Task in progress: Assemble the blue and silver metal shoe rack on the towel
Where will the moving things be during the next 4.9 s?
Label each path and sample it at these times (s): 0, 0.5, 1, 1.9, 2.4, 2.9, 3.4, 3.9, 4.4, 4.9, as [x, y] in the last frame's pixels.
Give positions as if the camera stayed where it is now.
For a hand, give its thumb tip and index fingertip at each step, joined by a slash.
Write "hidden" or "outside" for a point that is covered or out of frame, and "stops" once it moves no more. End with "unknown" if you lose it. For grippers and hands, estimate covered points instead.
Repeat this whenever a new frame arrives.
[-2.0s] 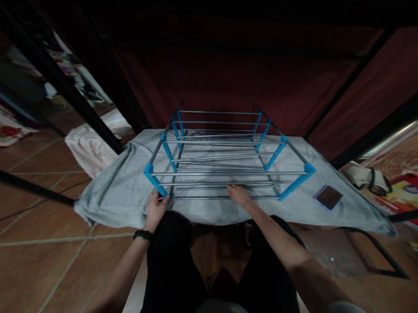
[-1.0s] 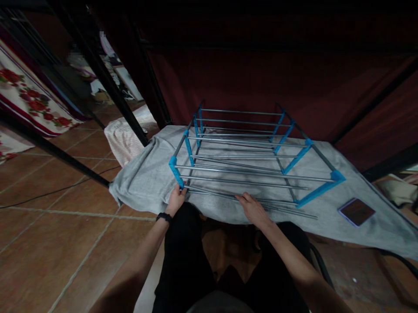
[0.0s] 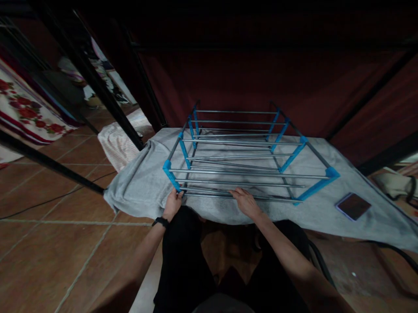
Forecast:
blue and silver shoe rack: [238, 158] [230, 155] [230, 155] [235, 151] [232, 151] [232, 153] [230, 153] [230, 153] [229, 154] [225, 154]
silver metal rod: [235, 197] [235, 195] [235, 196] [235, 196] [233, 196] [232, 196] [230, 195] [229, 195] [227, 194] [223, 194]
left hand: [182, 192]/[181, 188] [189, 198]/[187, 190] [277, 205]/[282, 198] [296, 195]/[293, 198] [294, 195]/[294, 196] [292, 197]/[294, 197] [293, 197]/[294, 196] [290, 197]/[292, 197] [291, 198]/[290, 198] [280, 202]/[287, 192]
right hand: [237, 197]/[227, 193] [233, 196]/[226, 191] [227, 197]/[226, 192] [301, 204]/[305, 194] [298, 200]/[294, 190] [298, 200]/[294, 191] [293, 198]/[289, 193] [290, 198]/[288, 193] [290, 201]/[288, 195] [288, 201]/[287, 198]

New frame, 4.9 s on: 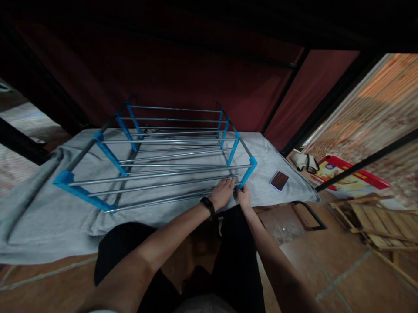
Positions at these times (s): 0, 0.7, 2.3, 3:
left hand: [230, 192]/[236, 182] [118, 228]/[118, 224] [120, 217]/[123, 213] [122, 218]/[124, 214]
right hand: [238, 189]/[238, 188] [210, 213]/[203, 206] [188, 202]/[184, 203] [191, 202]/[185, 203]

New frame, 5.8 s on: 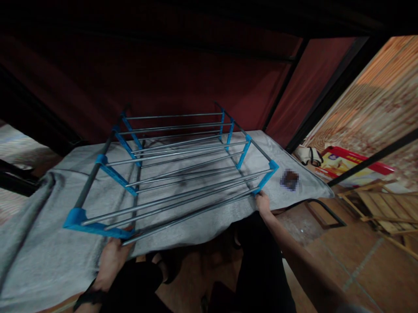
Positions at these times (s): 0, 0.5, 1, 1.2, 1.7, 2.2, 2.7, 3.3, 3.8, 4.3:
silver metal rod: [199, 212] [201, 213] [197, 214] [198, 214] [198, 214] [194, 217] stops
left hand: [134, 239]/[133, 232] [137, 234]/[134, 229] [137, 230]/[131, 226] [136, 231]/[130, 224] [125, 243]/[128, 236] [127, 248]/[129, 237] [125, 248]/[130, 236] [123, 247]/[129, 234] [123, 245]/[130, 233] [124, 242]/[129, 233]

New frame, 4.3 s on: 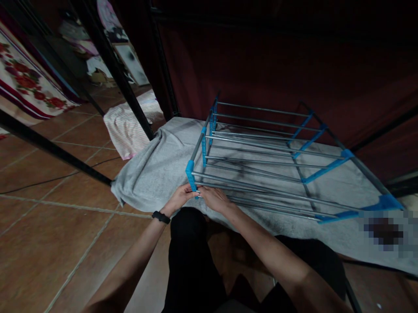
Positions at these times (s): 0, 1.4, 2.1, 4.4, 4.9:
blue and silver shoe rack: [257, 160] [258, 160] [258, 161] [250, 154] [256, 156]
silver metal rod: [253, 205] [253, 206] [254, 205] [269, 208] [269, 208]
right hand: [200, 195]/[196, 191] [199, 195]/[195, 191] [199, 195]/[197, 193] [332, 204]/[327, 207] [371, 204]/[351, 201]

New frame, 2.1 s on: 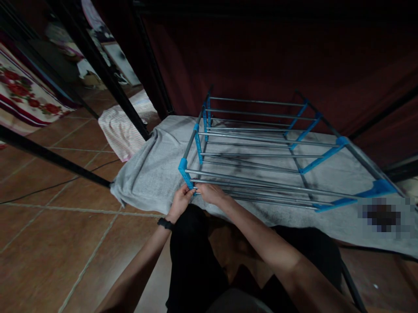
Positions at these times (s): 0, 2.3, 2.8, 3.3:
blue and silver shoe rack: [253, 154] [245, 148] [251, 149] [261, 148]
silver metal rod: [250, 198] [267, 200] stops
right hand: [196, 192]/[194, 190] [328, 192]/[324, 196] [366, 190]/[347, 188] [397, 185]/[367, 181]

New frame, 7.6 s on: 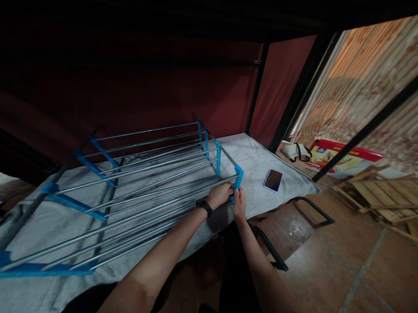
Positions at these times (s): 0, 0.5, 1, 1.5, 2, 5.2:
blue and silver shoe rack: [159, 176] [160, 175] [160, 175] [160, 176] [160, 176] [156, 187]
left hand: [231, 190]/[234, 188] [232, 189]/[236, 189] [237, 191]/[237, 189] [238, 189]/[235, 188] [235, 191]/[233, 190] outside
right hand: [237, 191]/[234, 186] [236, 191]/[234, 184] [237, 191]/[234, 185] [237, 191]/[234, 185] [235, 192]/[232, 185] [235, 195]/[231, 197]

